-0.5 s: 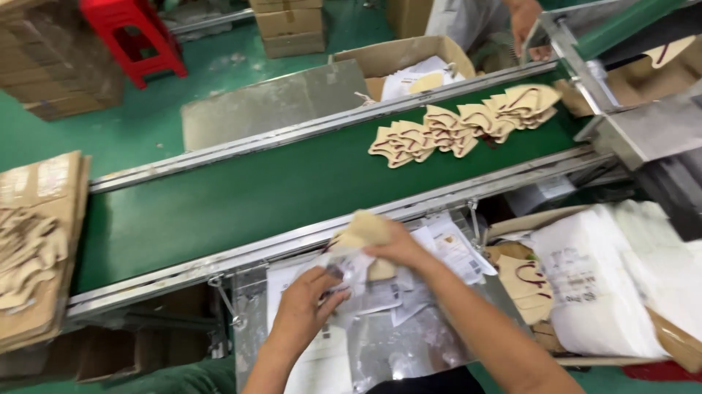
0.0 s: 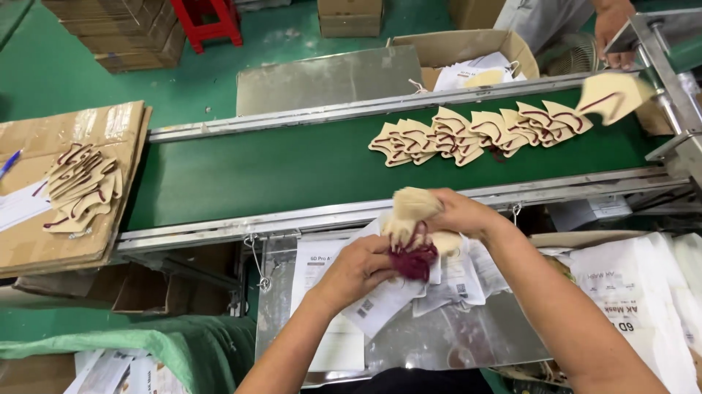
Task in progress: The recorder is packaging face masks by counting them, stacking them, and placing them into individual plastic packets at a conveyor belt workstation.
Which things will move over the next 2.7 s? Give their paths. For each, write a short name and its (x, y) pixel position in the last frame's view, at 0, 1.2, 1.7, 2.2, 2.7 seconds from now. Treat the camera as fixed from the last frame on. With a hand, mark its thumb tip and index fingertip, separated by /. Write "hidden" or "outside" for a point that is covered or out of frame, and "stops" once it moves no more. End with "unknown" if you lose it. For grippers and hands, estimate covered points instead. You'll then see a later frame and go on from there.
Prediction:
stack of beige face masks with maroon ear loops: (412, 227) (406, 260) hidden hidden hidden
white printed plastic mask packet: (381, 295) (403, 299) (408, 304) (371, 305) (407, 260)
left hand: (395, 277)/(401, 264) (407, 282)/(396, 259) (396, 271)/(393, 269) (364, 267)/(363, 270) (394, 253)/(383, 237)
right hand: (417, 229)/(401, 205) (431, 289)/(419, 284) (418, 280)/(418, 277) (390, 301)/(388, 293) (469, 207)/(482, 193)

